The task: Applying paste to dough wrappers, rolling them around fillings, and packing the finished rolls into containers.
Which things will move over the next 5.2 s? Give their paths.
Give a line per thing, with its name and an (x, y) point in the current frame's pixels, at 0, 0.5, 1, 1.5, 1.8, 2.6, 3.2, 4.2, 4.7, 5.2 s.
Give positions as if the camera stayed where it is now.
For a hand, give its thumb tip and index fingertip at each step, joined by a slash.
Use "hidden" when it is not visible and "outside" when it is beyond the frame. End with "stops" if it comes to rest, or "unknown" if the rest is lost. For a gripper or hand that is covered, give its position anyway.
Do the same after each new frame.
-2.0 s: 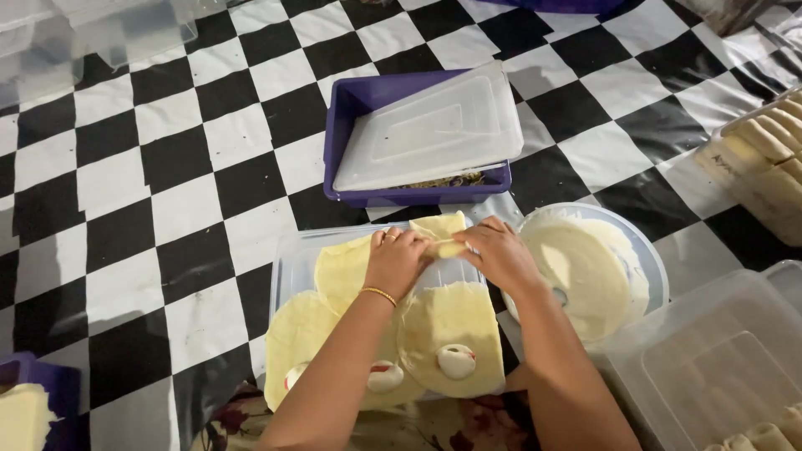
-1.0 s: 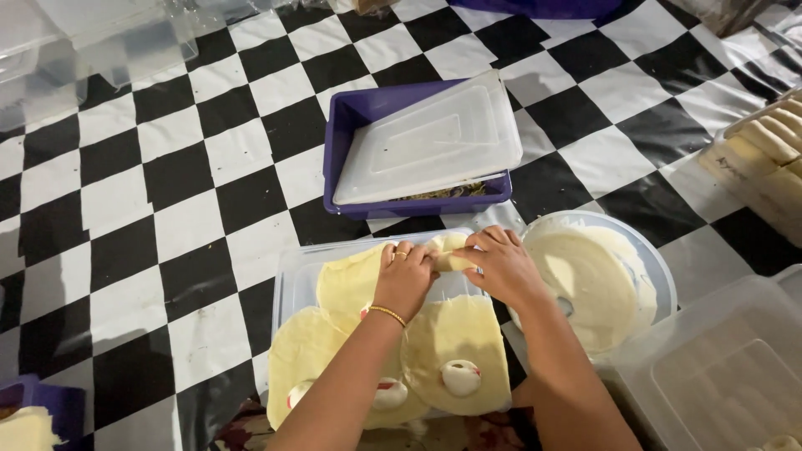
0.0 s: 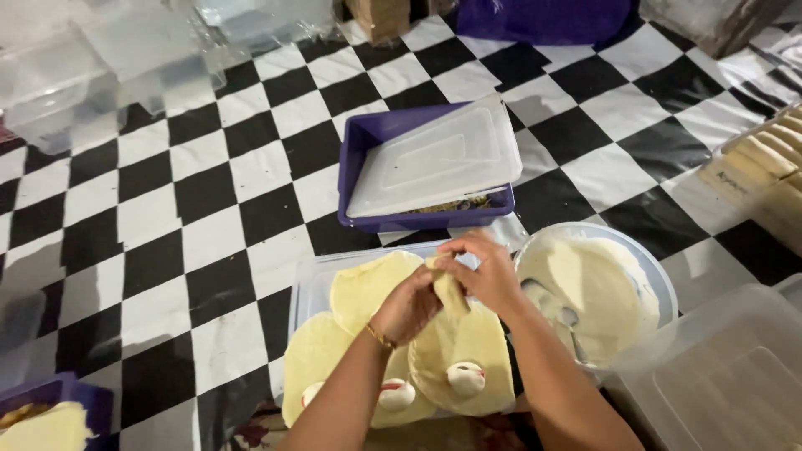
yellow dough wrapper with filling: (449, 289) (406, 349) (513, 409) outside outside hidden hidden hidden hidden hidden
yellow dough wrapper with filling: (370, 287) (370, 287) (370, 287) (370, 287) (370, 287) (393, 306) (392, 312) (383, 305) (380, 298) (380, 294)
left hand: (432, 274)/(448, 251) (330, 323)/(415, 312) (429, 434)/outside (388, 425)/(394, 410) (380, 407)/(389, 410) (376, 359)/(368, 346) (379, 359)/(374, 345) (372, 344)/(370, 347) (362, 331)/(359, 339) (365, 324)/(362, 318)
right hand: (438, 265)/(439, 250) (411, 418)/(398, 317) (526, 416)/(506, 382) outside outside (607, 320)/(604, 298) (378, 291)/(370, 280) (407, 349)/(409, 344) (409, 325)/(410, 324) (383, 320)/(374, 321)

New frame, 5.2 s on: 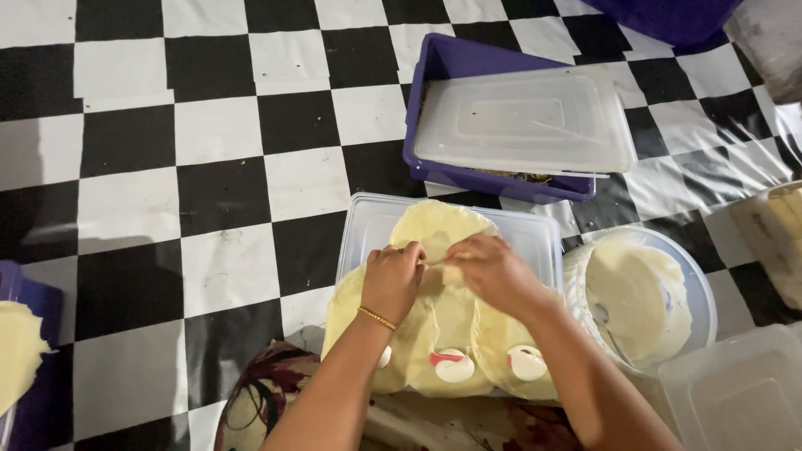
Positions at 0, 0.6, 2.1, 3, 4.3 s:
yellow dough wrapper with filling: (441, 238) (445, 242) (459, 249) (451, 244) (458, 235)
left hand: (423, 267)/(421, 260) (410, 266)/(413, 269) (426, 257)/(415, 239) (442, 292)/(445, 266) (438, 234)/(440, 232)
right hand: (463, 270)/(453, 269) (480, 279)/(466, 255) (492, 282)/(493, 281) (466, 296)/(466, 273) (476, 237)/(464, 232)

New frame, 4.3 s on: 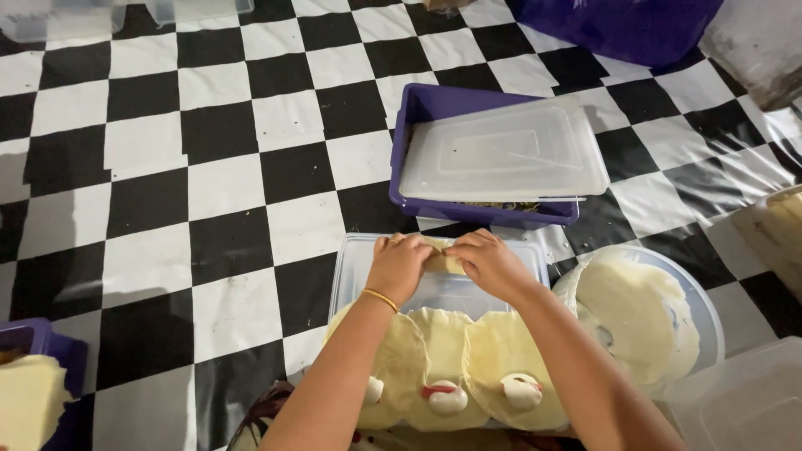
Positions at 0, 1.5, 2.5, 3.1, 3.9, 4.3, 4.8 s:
yellow dough wrapper with filling: (442, 259) outside outside outside outside stops
yellow dough wrapper with filling: (511, 372) (511, 372) (511, 372) (511, 372) (511, 352) (512, 347) (512, 340)
left hand: (428, 261)/(430, 258) (430, 333)/(509, 356) (373, 381)/(390, 355) (354, 373)/(367, 359) (490, 407)/(486, 397) (500, 402)/(495, 380) (486, 363)/(480, 363)
right hand: (462, 260)/(451, 256) outside/(523, 348) outside outside (537, 418)/(543, 404) (542, 388)/(543, 387) (509, 392)/(510, 383)

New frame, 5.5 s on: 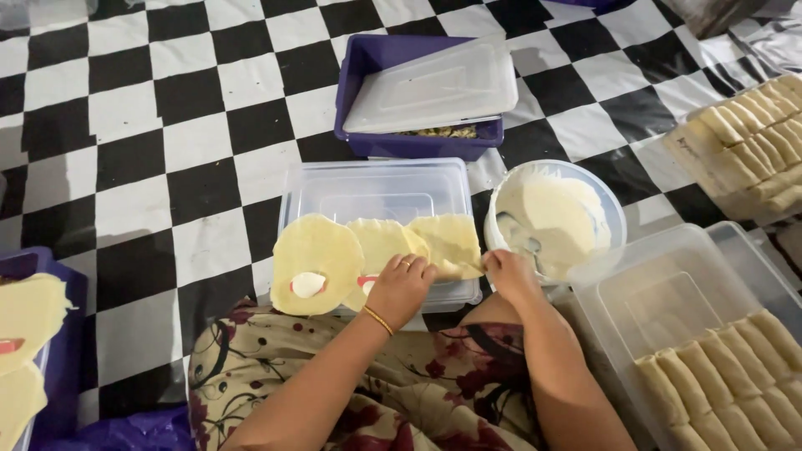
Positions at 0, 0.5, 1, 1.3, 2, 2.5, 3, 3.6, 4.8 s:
yellow dough wrapper with filling: (446, 247) (446, 245) (436, 243) (436, 245) (440, 241) (440, 232) (446, 221) (454, 218) (628, 275)
left hand: (431, 270)/(429, 272) (436, 282)/(437, 263) (437, 289)/(432, 262) (433, 280)/(429, 269) (433, 261)/(423, 249) (427, 239)/(430, 231) (427, 224)/(426, 219) (459, 221)/(458, 205) (323, 237)/(338, 226)
right hand: (487, 259)/(486, 263) (466, 258)/(472, 254) (443, 264)/(446, 260) (449, 284)/(447, 266) (453, 267)/(448, 248) (453, 250)/(451, 232) (465, 230)/(460, 218) (451, 259)/(462, 192) (623, 281)/(623, 270)

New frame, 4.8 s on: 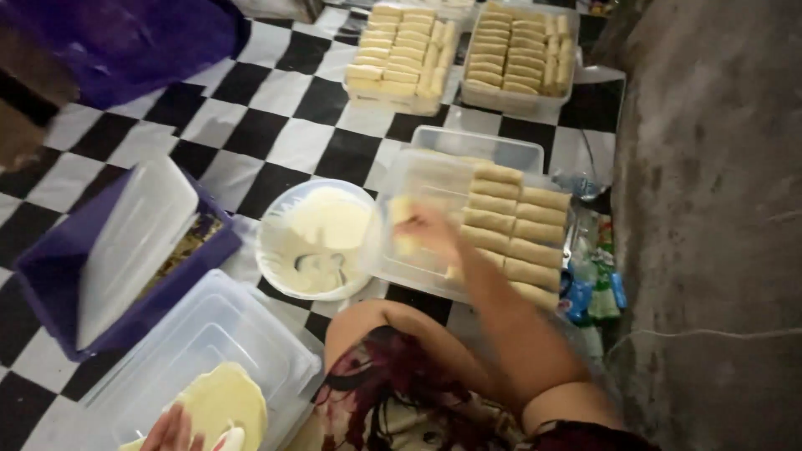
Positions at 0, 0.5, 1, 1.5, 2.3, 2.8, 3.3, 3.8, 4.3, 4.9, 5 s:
yellow dough wrapper with filling: (402, 224) (557, 172) (553, 191) stops
yellow dough wrapper with filling: (140, 445) (140, 445) (140, 445) (140, 445) (155, 439) (163, 432) (150, 439) (141, 442) (158, 433) stops
right hand: (404, 230)/(401, 222) (570, 188)/(568, 166) (568, 186)/(568, 171) (269, 370)/(253, 352) (203, 435)/(198, 436) outside (229, 416)/(231, 414) outside (217, 439)/(200, 434) (211, 432)/(193, 424) (210, 414)/(197, 408)

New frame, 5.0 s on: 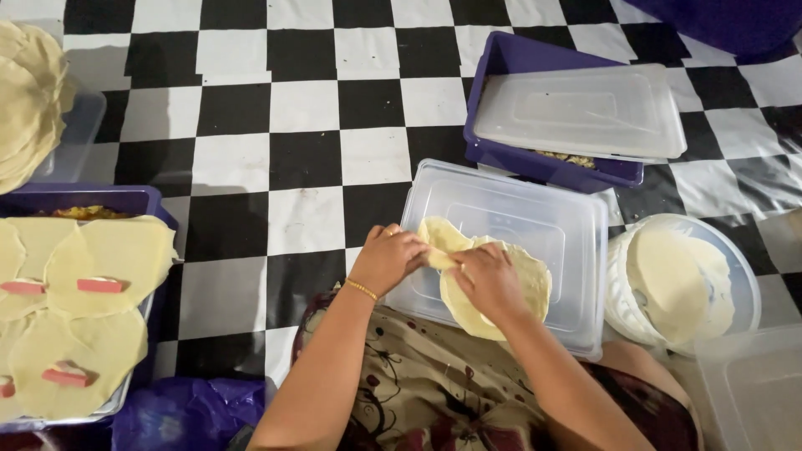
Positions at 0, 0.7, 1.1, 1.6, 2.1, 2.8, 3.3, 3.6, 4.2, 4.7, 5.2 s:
yellow dough wrapper with filling: (440, 248) (447, 247) (455, 238) (471, 229) (528, 306) (779, 414) (771, 422) (739, 421) (732, 401) (762, 447) (762, 447)
yellow dough wrapper with filling: (519, 288) (519, 288) (519, 288) (519, 288) (519, 288) (519, 288) (519, 288) (519, 288) (519, 288) (493, 300) (484, 293)
left hand: (427, 261)/(424, 254) (434, 257)/(435, 239) (439, 236)/(434, 228) (462, 248)/(464, 220) (466, 252)/(503, 254) (523, 351)/(535, 329) (388, 276)/(391, 271) (382, 279)/(387, 272) (397, 289)/(401, 282) (454, 336)/(451, 327) (450, 304)/(443, 302)
right hand: (456, 274)/(453, 260) (452, 268)/(453, 243) (473, 250)/(472, 241) (474, 245)/(475, 221) (507, 358)/(513, 265) (708, 395)/(706, 375) (726, 424)/(742, 413) (708, 428)/(724, 407) (712, 413)/(749, 391) (508, 354)/(511, 346) (499, 308)/(500, 308)

